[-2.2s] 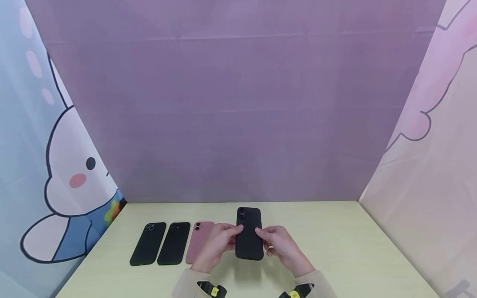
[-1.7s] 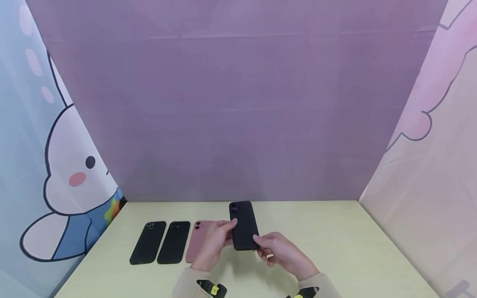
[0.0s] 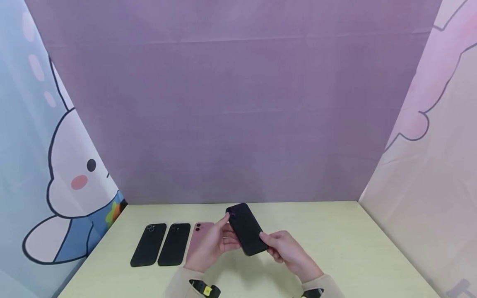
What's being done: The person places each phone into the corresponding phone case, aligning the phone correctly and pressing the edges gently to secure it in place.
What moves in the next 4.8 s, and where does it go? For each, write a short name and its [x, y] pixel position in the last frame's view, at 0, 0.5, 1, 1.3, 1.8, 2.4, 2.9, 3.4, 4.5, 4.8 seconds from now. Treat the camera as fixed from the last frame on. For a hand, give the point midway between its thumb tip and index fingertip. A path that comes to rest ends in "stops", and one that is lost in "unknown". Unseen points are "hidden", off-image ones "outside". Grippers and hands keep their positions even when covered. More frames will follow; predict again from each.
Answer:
phone in black case: [247, 229] [245, 239] [245, 250] [245, 247] [245, 240] [243, 230] [244, 228] [244, 229] [250, 224] [249, 224]
left hand: [234, 222] [230, 216] [233, 226] [231, 226] [228, 225] [224, 221] [224, 218] [225, 219] [229, 224] [229, 225]
right hand: [260, 244] [262, 252] [262, 256] [263, 250] [266, 240] [264, 242] [264, 239] [262, 238] [267, 233] [266, 233]

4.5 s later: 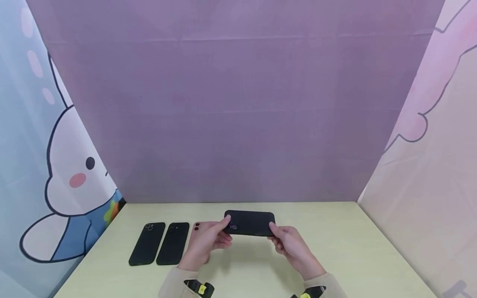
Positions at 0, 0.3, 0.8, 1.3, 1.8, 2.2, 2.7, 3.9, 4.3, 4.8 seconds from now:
phone in black case: [250, 223] [248, 224] [247, 225] [248, 234] [253, 251] [252, 250] [253, 238] [247, 239] stops
left hand: [229, 223] [228, 224] [224, 223] [226, 228] [231, 234] [231, 229] [243, 240] [238, 240] stops
right hand: [267, 233] [266, 233] [263, 236] [262, 233] [257, 245] [257, 247] [257, 238] [253, 243] stops

